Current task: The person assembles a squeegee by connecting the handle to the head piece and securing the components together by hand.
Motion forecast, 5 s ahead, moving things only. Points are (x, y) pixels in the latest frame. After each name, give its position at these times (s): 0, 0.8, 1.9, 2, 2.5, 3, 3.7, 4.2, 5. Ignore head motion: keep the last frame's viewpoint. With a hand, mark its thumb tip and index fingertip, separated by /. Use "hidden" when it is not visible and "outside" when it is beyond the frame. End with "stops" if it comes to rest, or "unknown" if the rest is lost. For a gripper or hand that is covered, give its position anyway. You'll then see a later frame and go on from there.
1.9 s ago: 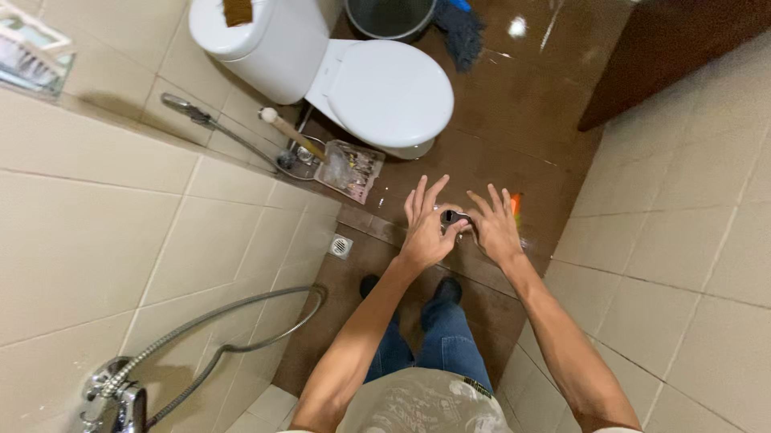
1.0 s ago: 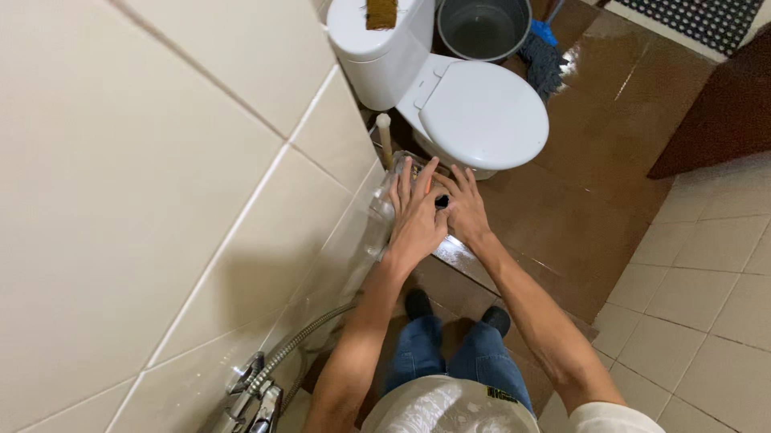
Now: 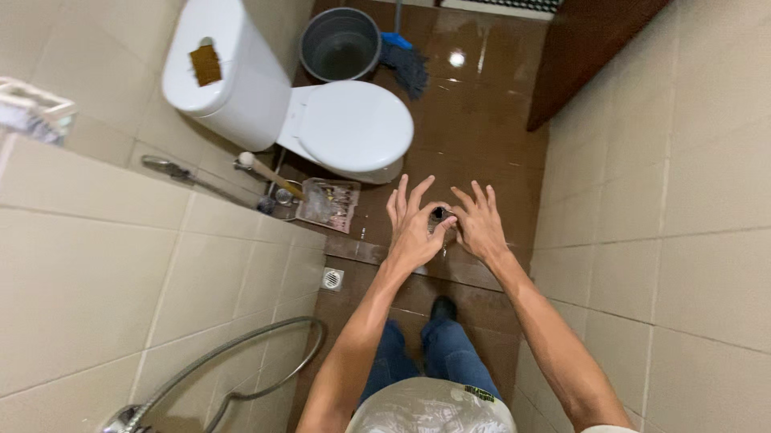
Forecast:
long-handled squeegee with orange head: (443, 215) (446, 230) (291, 194) (299, 195) (409, 211) (487, 240) (380, 207) (306, 193) (381, 208)
left hand: (453, 221)/(447, 211) (433, 232)/(432, 223) (276, 195)/(275, 189) (285, 196)/(283, 188) (399, 214)/(397, 204) (477, 245)/(477, 235) (371, 208)/(370, 199) (295, 196)/(290, 184) (375, 217)/(371, 204)
right hand: (458, 223)/(453, 211) (451, 239)/(449, 226) (312, 205)/(306, 186) (325, 206)/(314, 185) (426, 224)/(420, 209) (488, 248)/(488, 234) (393, 218)/(389, 205) (321, 201)/(313, 182) (398, 215)/(393, 199)

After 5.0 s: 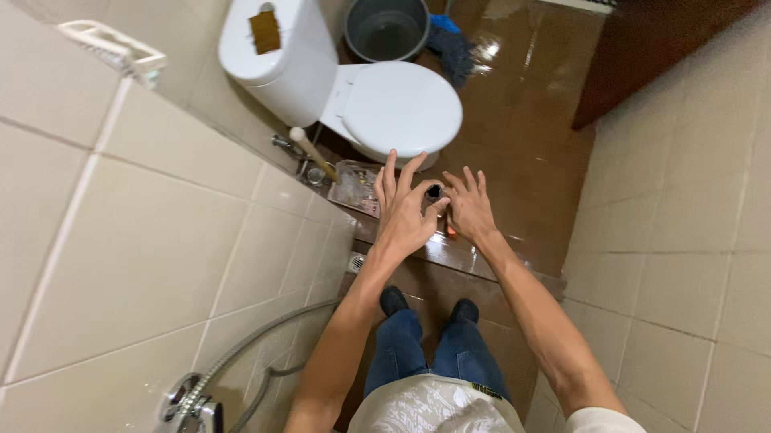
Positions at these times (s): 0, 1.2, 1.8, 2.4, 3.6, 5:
long-handled squeegee with orange head: (438, 196) (472, 219) (379, 199) (319, 193) (531, 203) (337, 205)
left hand: (442, 204)/(438, 191) (457, 224)/(453, 217) (368, 206)/(362, 197) (306, 195)/(300, 186) (527, 212)/(522, 201) (328, 214)/(324, 196)
right hand: (449, 204)/(445, 188) (476, 226)/(468, 219) (393, 205)/(382, 193) (339, 199)/(330, 183) (530, 212)/(526, 199) (353, 210)/(342, 191)

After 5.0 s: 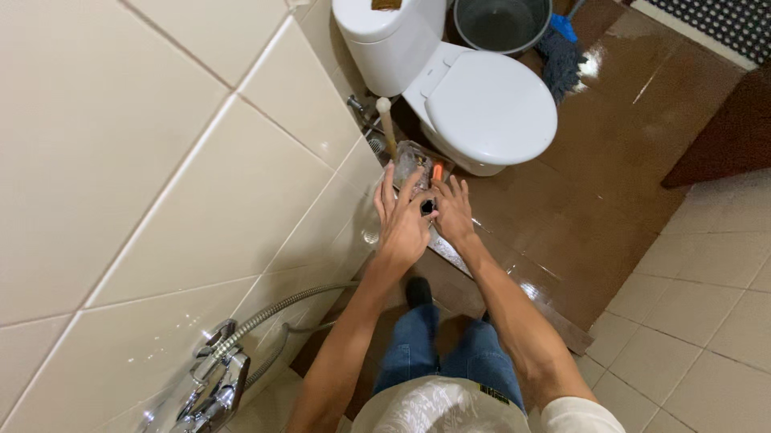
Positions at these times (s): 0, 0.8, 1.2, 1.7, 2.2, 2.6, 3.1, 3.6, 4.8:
long-handled squeegee with orange head: (429, 203) (546, 237) (632, 214) (591, 186) (583, 204) (573, 245) (566, 289) (602, 249) (550, 332)
left hand: (430, 214)/(434, 194) (561, 256)/(571, 239) (635, 283)/(631, 261) (611, 247)/(607, 227) (596, 267)/(597, 248) (575, 305)/(580, 284) (568, 356)/(580, 338) (603, 317)/(614, 298) (552, 410)/(555, 385)
right hand: (434, 211)/(430, 187) (552, 248)/(541, 220) (618, 238)/(601, 220) (581, 231)/(587, 200) (560, 241)/(570, 220) (554, 283)/(562, 253) (551, 341)/(558, 293) (586, 295)/(589, 264) (533, 366)/(543, 335)

